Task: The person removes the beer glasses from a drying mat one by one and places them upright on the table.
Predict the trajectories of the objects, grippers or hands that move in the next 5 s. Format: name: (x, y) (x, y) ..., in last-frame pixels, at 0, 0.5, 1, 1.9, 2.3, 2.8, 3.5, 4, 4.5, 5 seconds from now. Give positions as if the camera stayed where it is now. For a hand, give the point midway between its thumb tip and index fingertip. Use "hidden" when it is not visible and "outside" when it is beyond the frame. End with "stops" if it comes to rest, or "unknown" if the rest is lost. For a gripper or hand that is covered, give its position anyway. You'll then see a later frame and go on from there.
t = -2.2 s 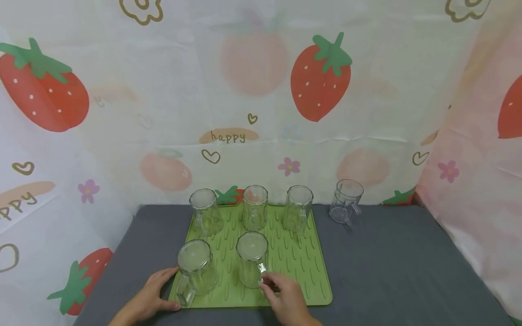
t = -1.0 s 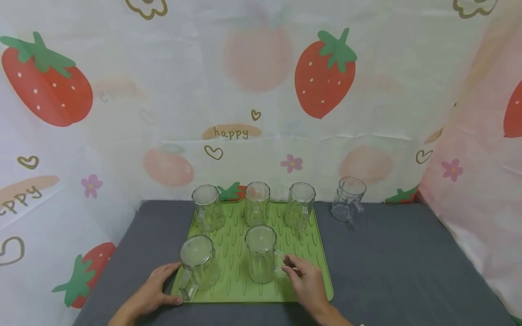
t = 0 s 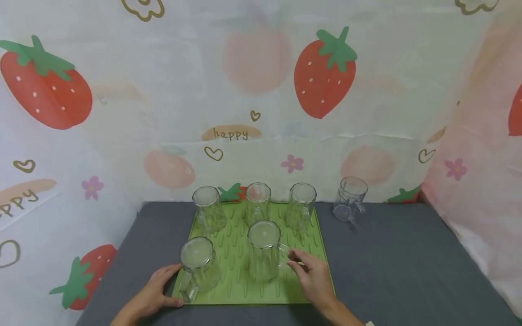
clear glass beer mug: (264, 251) (268, 247) (277, 240) (290, 217) (293, 213) (295, 211) (297, 208) stops
left hand: (187, 277) (187, 275) (187, 275) (187, 275) (186, 275) (187, 275) (186, 275) (184, 267) (170, 248) (164, 223)
right hand: (283, 251) (287, 245) (296, 239) (309, 222) (310, 218) (313, 215) (315, 214) (316, 213) (316, 213) (320, 210)

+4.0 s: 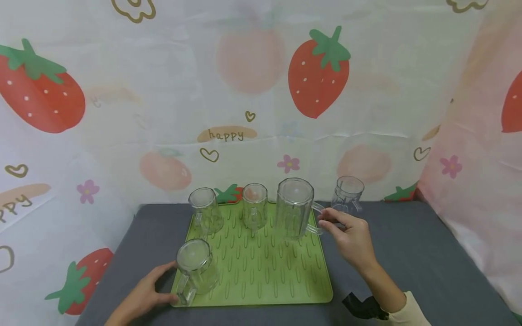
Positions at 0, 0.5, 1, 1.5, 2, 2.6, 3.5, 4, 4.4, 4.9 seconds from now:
clear glass beer mug: (294, 208) (294, 209) (297, 207) (296, 206) (294, 204) (290, 202) (284, 208) (283, 212) stops
left hand: (182, 269) (167, 250) (160, 226) (183, 213) (209, 203) (234, 204) (249, 199) (256, 198) (263, 197) (273, 198)
right hand: (313, 213) (313, 212) (316, 210) (315, 211) (315, 210) (312, 212) (310, 215) (307, 220) (303, 222) (301, 224)

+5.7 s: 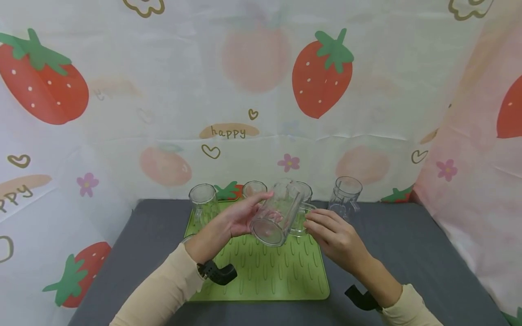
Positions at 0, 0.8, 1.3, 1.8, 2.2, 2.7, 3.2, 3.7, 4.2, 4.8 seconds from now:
clear glass beer mug: (278, 213) (277, 210) (277, 210) (275, 216) (276, 216) (277, 218) (278, 220) (279, 221) stops
left hand: (273, 201) (269, 196) (270, 199) (267, 202) (267, 203) (268, 204) (268, 205) (270, 208) (271, 211) (270, 212)
right hand: (299, 223) (303, 219) (304, 213) (311, 204) (309, 205) (307, 204) (307, 206) (306, 209) (307, 213) (306, 217)

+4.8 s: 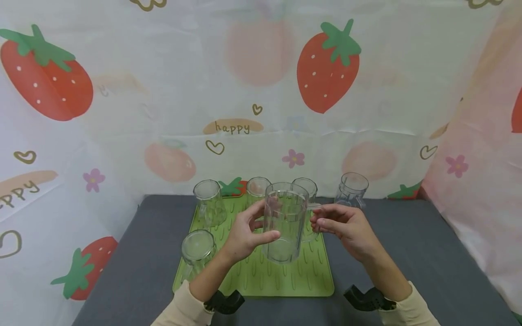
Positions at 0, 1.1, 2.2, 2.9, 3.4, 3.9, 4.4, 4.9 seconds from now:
clear glass beer mug: (285, 222) (287, 223) (292, 216) (314, 193) (334, 180) (345, 176) (357, 172) (370, 170)
left hand: (275, 209) (273, 211) (280, 207) (271, 206) (249, 205) (225, 205) (203, 209) (184, 220)
right hand: (311, 214) (311, 215) (317, 207) (339, 194) (355, 186) (365, 183) (374, 181) (384, 180)

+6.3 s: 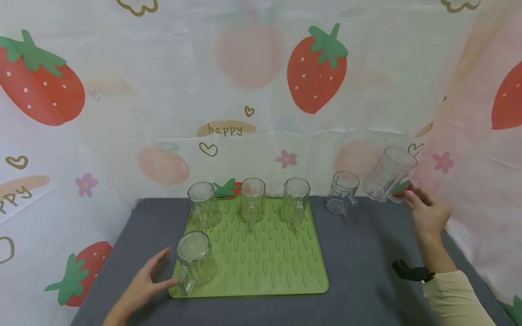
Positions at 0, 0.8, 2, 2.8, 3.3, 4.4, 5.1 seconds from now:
clear glass beer mug: (389, 174) (382, 186) (373, 197) (371, 194) stops
left hand: (178, 254) (183, 265) (184, 270) stops
right hand: (393, 186) (386, 197) (374, 206) (368, 206) (375, 205) (304, 216) (268, 224)

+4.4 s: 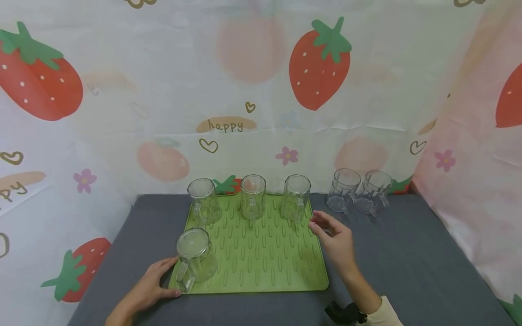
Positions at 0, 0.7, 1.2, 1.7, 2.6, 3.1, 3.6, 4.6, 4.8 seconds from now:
clear glass beer mug: (197, 255) (197, 255) (197, 255) (197, 255) (197, 255) (197, 255) (197, 254) (206, 253) (208, 253)
right hand: (305, 214) (269, 222) (238, 239) (212, 257) (184, 278) (179, 278) (179, 277) (214, 271) (219, 267)

